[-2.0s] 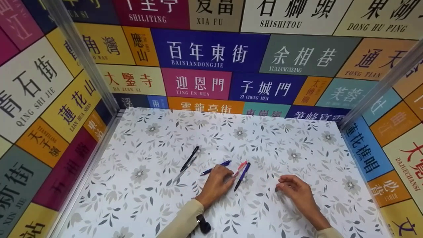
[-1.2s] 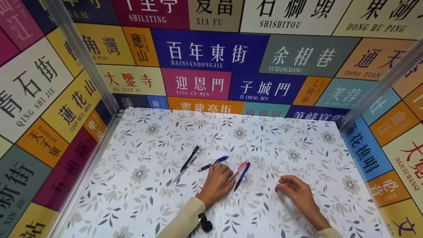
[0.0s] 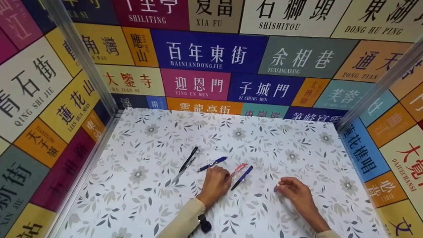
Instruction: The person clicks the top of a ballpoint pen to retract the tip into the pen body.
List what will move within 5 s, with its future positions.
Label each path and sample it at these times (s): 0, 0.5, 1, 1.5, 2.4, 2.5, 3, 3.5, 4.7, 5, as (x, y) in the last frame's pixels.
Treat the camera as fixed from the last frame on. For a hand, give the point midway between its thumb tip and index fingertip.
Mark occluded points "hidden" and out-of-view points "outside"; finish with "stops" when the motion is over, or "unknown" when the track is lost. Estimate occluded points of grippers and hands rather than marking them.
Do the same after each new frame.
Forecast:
red and clear pen: (233, 173) (232, 175) (234, 178) (239, 178) (248, 180) (249, 180) (252, 182) (254, 182) (251, 183) (250, 183)
left hand: (233, 174) (233, 176) (235, 178) (238, 180) (245, 184) (246, 184) (249, 186) (250, 187) (253, 189) (253, 190)
right hand: (284, 180) (282, 179) (279, 179) (275, 178) (270, 174) (270, 173) (267, 172) (265, 171) (259, 168) (257, 168)

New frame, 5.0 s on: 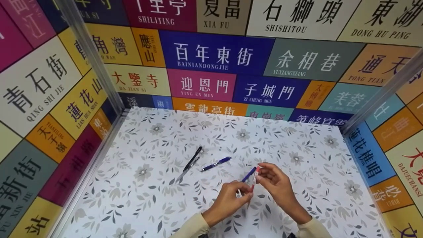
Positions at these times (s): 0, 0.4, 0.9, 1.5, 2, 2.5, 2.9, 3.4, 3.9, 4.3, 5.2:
red and clear pen: (254, 183) (253, 184) (251, 185) (251, 186) (251, 185) (251, 183) (246, 181) (240, 180) (234, 178) (229, 178) (224, 176)
left hand: (256, 190) (256, 191) (256, 191) (256, 192) (255, 191) (254, 188) (250, 185) (243, 183) (236, 181) (231, 180) (227, 177)
right hand: (261, 168) (259, 169) (257, 172) (256, 173) (257, 171) (259, 170) (262, 169) (270, 170) (276, 174) (278, 177) (280, 180)

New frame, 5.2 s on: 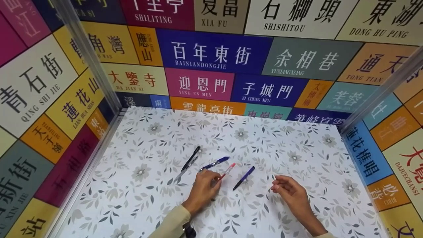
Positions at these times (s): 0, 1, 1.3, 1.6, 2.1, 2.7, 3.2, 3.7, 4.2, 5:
left hand: (225, 177) (223, 175) (220, 175) (220, 174) (221, 174) (226, 174) (233, 178) (239, 180) (243, 180) (244, 177)

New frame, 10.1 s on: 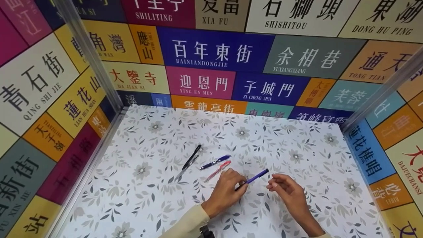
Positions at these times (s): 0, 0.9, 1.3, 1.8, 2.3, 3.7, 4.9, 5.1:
purple-blue pen with black ends: (252, 178) (256, 178) (257, 178) (259, 180) (258, 181) (258, 186) (256, 187) (255, 188)
left hand: (251, 181) (254, 182) (255, 182) (257, 183) (259, 184) (261, 189) stops
right hand: (276, 177) (277, 171) (276, 169) (273, 168) (271, 168) (265, 173) (262, 173) (262, 174)

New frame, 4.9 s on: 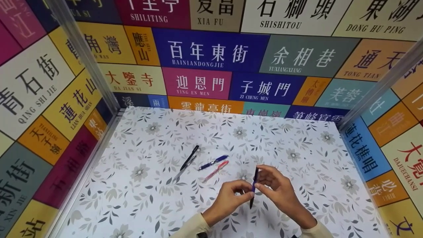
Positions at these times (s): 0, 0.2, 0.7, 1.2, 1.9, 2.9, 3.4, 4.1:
purple-blue pen with black ends: (254, 186) (253, 188) (253, 186) (253, 187) (250, 182) (231, 181) stops
left hand: (258, 188) (257, 189) (257, 188) (258, 188) (253, 184) (233, 181) stops
right hand: (260, 173) (259, 174) (258, 173) (259, 173) (261, 169) (274, 176) stops

